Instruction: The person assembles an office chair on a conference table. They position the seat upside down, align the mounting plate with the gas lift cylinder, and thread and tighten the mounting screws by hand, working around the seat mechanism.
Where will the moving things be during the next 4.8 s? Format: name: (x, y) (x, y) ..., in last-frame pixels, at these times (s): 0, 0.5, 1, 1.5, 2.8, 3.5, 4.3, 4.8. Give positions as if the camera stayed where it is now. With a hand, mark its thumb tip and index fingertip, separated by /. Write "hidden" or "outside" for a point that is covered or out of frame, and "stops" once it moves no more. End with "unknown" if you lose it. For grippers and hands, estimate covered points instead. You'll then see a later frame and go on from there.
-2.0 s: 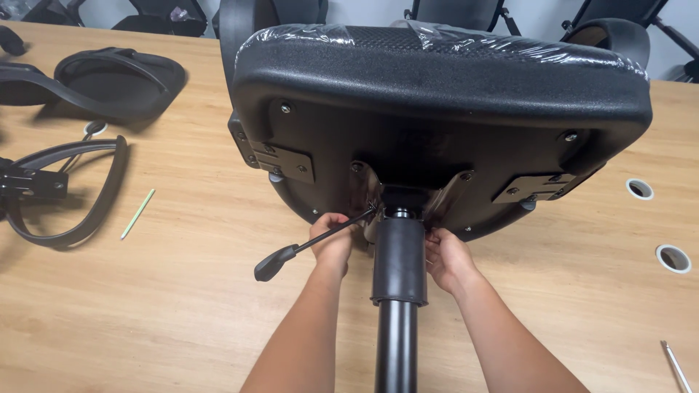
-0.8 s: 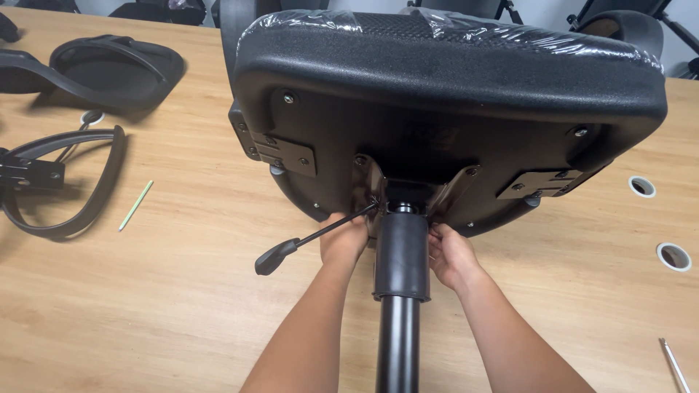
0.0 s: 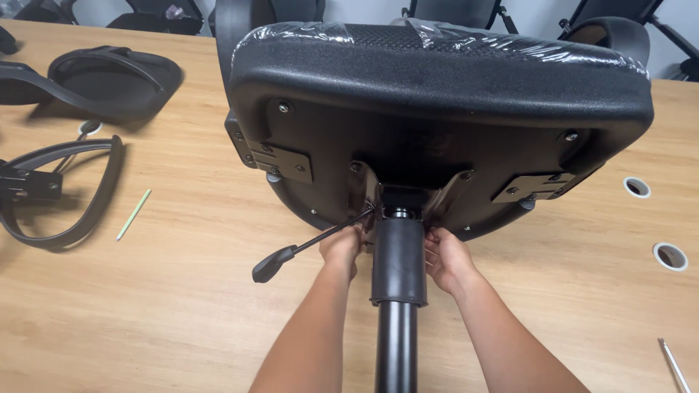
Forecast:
left hand: (356, 226)/(360, 228) (351, 218)/(359, 225) (354, 219)/(359, 226) (352, 224)/(348, 224) (353, 222)/(355, 222) (347, 224)/(341, 220) (351, 219)/(355, 223) (355, 222)/(351, 220)

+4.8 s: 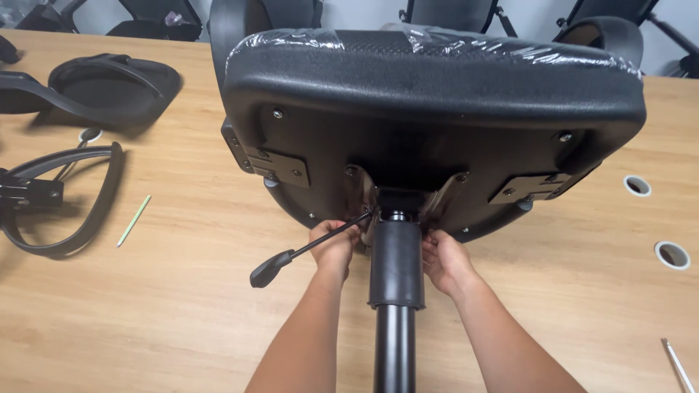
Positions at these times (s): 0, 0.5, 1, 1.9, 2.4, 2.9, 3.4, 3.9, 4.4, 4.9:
black office chair: (415, 166) (415, 166) (415, 166) (415, 166) (415, 166) (415, 166) (415, 166) (415, 166) (417, 162) (434, 162)
left hand: (354, 227)/(349, 225) (354, 226)/(343, 225) (355, 227)/(358, 233) (349, 225)/(355, 230) (349, 221)/(346, 224) (355, 227)/(341, 222) (355, 226)/(357, 230) (340, 234)/(347, 234) (314, 210)/(316, 219) (318, 206)/(321, 211)
right hand: (433, 230)/(426, 238) (433, 231)/(424, 235) (433, 230)/(425, 235) (433, 230)/(423, 235) (435, 229)/(421, 232) (434, 231)/(419, 235) (433, 231)/(420, 235) (426, 229)/(409, 239) (414, 234)/(418, 237) (415, 233)/(398, 244)

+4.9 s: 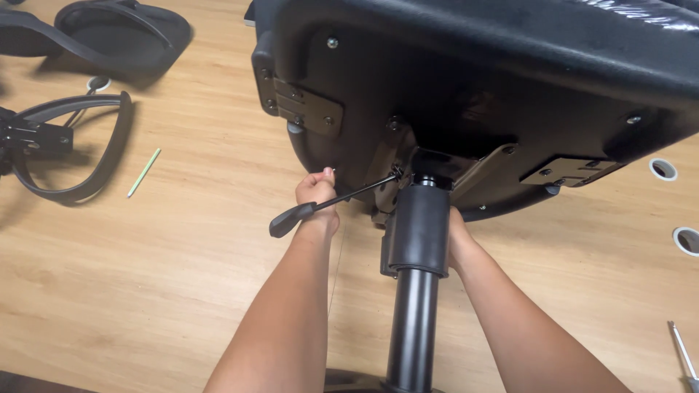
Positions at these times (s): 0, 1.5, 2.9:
left hand: (330, 169)/(332, 175) (370, 185)/(369, 183) (368, 180)/(363, 176)
right hand: (428, 201)/(409, 212) (434, 195)/(418, 205) (409, 189)/(417, 197)

